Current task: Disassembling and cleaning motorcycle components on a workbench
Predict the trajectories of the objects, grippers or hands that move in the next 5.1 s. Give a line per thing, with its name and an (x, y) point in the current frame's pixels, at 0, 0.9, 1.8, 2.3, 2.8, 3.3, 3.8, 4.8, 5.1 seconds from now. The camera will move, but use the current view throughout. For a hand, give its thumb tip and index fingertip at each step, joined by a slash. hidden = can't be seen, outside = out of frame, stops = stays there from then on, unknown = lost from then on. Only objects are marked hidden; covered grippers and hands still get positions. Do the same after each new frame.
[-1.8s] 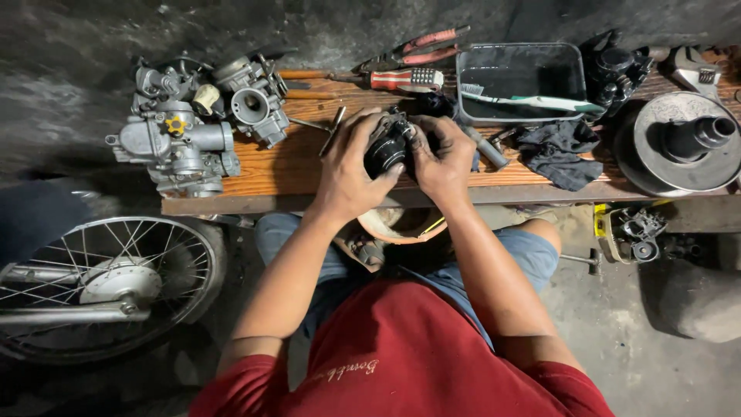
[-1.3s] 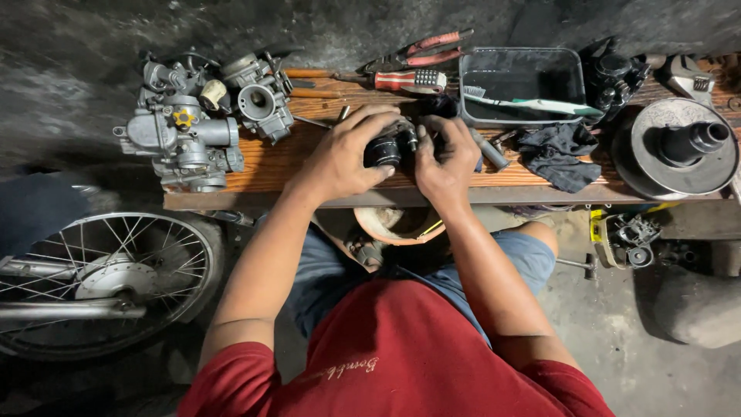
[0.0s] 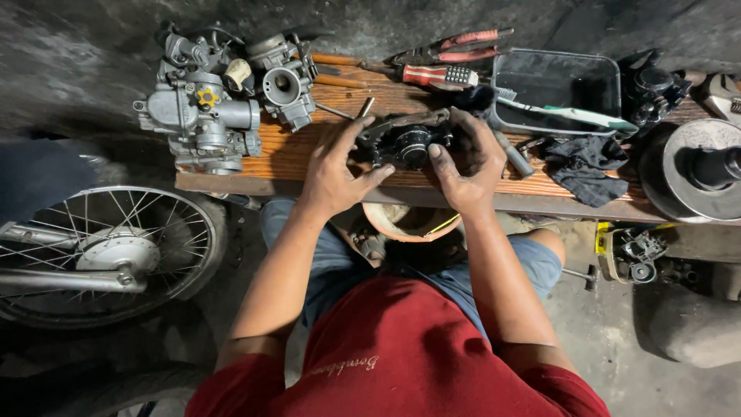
black brake caliper with mounting bracket: (409, 140) (416, 132) (414, 131) (396, 150) (321, 158) (297, 159) (299, 156) (315, 159) (315, 159)
left hand: (392, 171)/(374, 120) (407, 151)/(380, 106) (402, 151)/(376, 105) (380, 175)/(362, 130) (309, 182)/(280, 144) (287, 177)/(254, 148) (281, 171)/(253, 142) (432, 196)/(431, 179) (459, 191)/(464, 166)
right hand: (433, 144)/(450, 117) (445, 133)/(462, 107) (441, 135)/(459, 109) (419, 152)/(433, 122) (345, 163)/(354, 138) (326, 163)/(332, 137) (321, 170)/(329, 139) (463, 186)/(464, 174) (575, 193)/(581, 182)

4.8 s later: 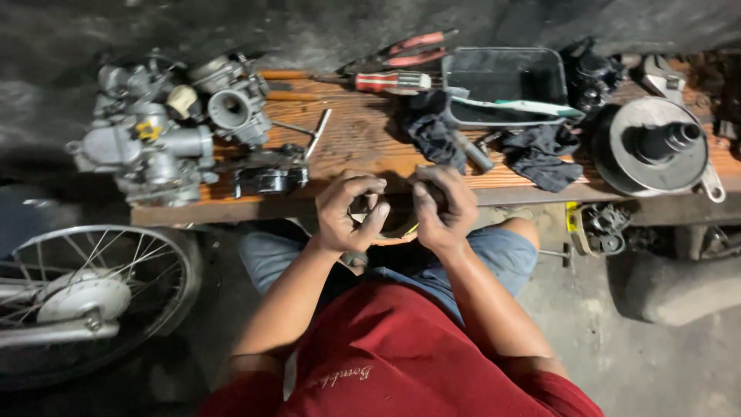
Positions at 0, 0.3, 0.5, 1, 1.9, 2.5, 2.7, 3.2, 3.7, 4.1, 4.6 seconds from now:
black brake caliper with round cap: (593, 76) (593, 76) (593, 76) (593, 76) (620, 95) (662, 72) (671, 70) (738, 94) (684, 114) (563, 104) (437, 118)
left hand: (387, 201)/(385, 184) (414, 191)/(416, 166) (438, 165)/(445, 142) (613, 125)/(619, 98) (613, 113)/(611, 108) (652, 99)/(651, 77) (645, 104)/(657, 76) (692, 119)/(709, 90) (643, 124)/(667, 96) (542, 121)/(549, 99) (417, 146)/(413, 127)
right hand: (418, 186)/(417, 174) (526, 178)/(530, 165) (604, 169)/(611, 156) (659, 117)/(681, 85) (651, 117)/(665, 83) (700, 85)/(736, 59) (704, 93)/outside outside (701, 140)/outside (579, 121)/(622, 110) (450, 132)/(473, 115)

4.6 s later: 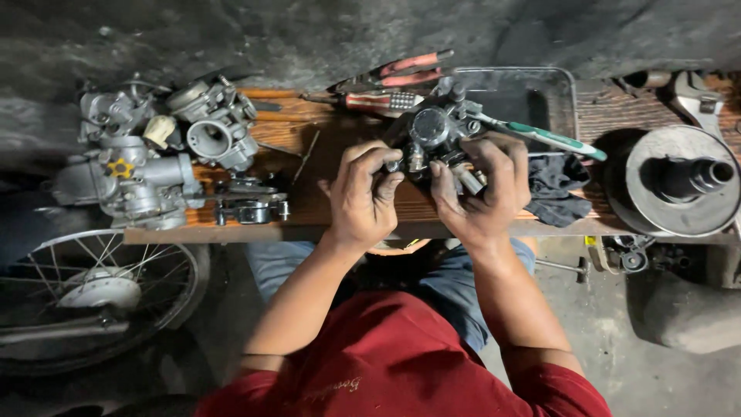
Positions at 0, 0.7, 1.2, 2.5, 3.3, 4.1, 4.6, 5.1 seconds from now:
black brake caliper with mounting bracket: (250, 202) (250, 202) (250, 202) (250, 202) (258, 190) (261, 202) (150, 94) (143, 75)
black brake caliper with round cap: (431, 137) (379, 152) (383, 162) (374, 157) (367, 159) stops
dark blue rag: hidden (427, 175) (456, 171) (427, 178) (427, 178) (428, 175) (421, 177) (421, 177)
left hand: (402, 172)/(400, 151) (347, 182)/(345, 168) (342, 183)/(344, 172) (360, 189)/(335, 159) (274, 224)/(242, 181) (259, 227)/(246, 194) (151, 134)/(96, 52) (142, 105)/(107, 87)
right hand: (438, 159)/(464, 142) (403, 187)/(424, 158) (461, 177)/(467, 159) (415, 197)/(426, 164) (412, 187)/(423, 169) (412, 184)/(424, 167) (409, 188)/(420, 165) (410, 188)/(419, 163)

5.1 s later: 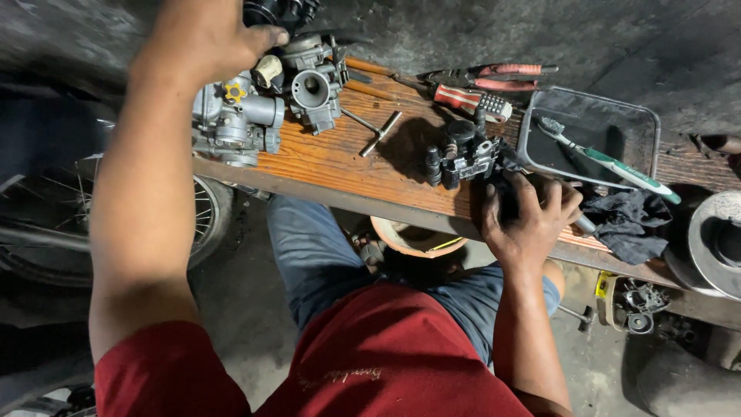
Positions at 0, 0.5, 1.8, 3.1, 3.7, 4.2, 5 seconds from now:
black brake caliper with mounting bracket: (276, 12) (268, 19) (260, 13) stops
black brake caliper with round cap: (464, 153) (464, 153) (464, 153) (455, 138) (454, 145) (449, 149) (460, 143)
left hand: (272, 39)/(245, 12) (266, 32)/(232, 22) (459, 166)/(453, 103) (457, 162)/(440, 123) (412, 135)/(435, 122) (454, 177)/(443, 128) (454, 152)/(450, 114)
right hand: (492, 194)/(510, 173) (494, 196)/(511, 174) (498, 196)/(517, 177) (497, 196)/(516, 185) (497, 203)/(516, 185) (498, 200)/(518, 183) (488, 175)/(506, 153)

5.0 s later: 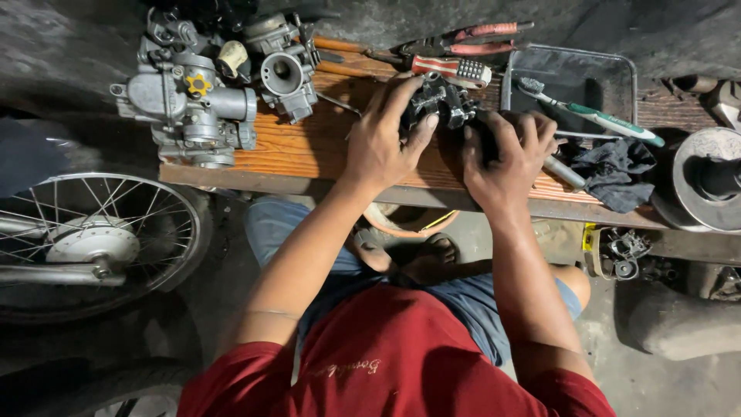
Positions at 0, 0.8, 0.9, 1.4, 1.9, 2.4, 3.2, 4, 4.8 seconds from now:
black brake caliper with round cap: (438, 107) (453, 94) (454, 99) (458, 94) (459, 94) (456, 92) (451, 91) (453, 90) (456, 98)
dark blue rag: (486, 139) (485, 106) (485, 104) (494, 99) stops
left hand: (433, 117)/(423, 78) (448, 119)/(471, 69) (447, 121)/(473, 72) (443, 121)/(472, 69) (449, 113)/(475, 60) (458, 114)/(484, 57) (439, 113)/(468, 60) (437, 118)/(473, 59) (442, 117)/(480, 59)
right hand: (471, 137)/(485, 111) (463, 124)/(470, 99) (465, 121)/(472, 99) (470, 104)/(474, 85) (465, 102)/(471, 85) (467, 94)/(473, 83) (467, 101)/(475, 78) (469, 100)/(474, 81) (469, 121)/(475, 87)

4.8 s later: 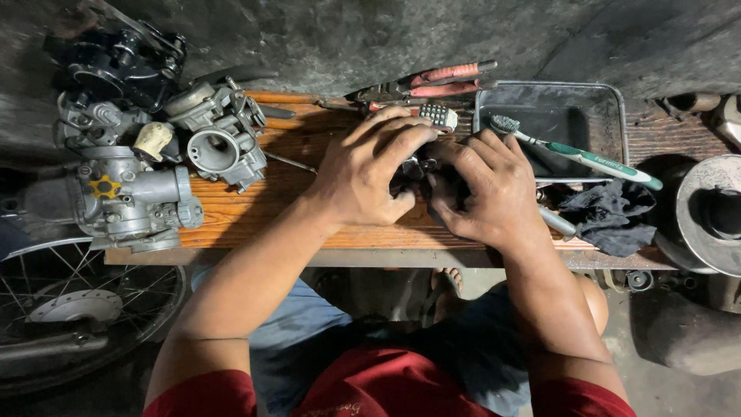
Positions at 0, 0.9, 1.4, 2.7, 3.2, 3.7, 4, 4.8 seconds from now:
left hand: (405, 181)/(436, 129) (404, 181)/(436, 131) (417, 173)/(429, 137) (420, 176)/(430, 148) (418, 179)/(433, 146) (416, 178)/(438, 127) (427, 177)/(443, 127) (440, 164)/(424, 140)
right hand: (434, 188)/(435, 156) (445, 177)/(439, 160) (445, 177)/(445, 164) (443, 165)/(443, 163) (441, 166)/(446, 159) (440, 167)/(436, 160) (441, 169)/(441, 159) (449, 156)/(451, 154)

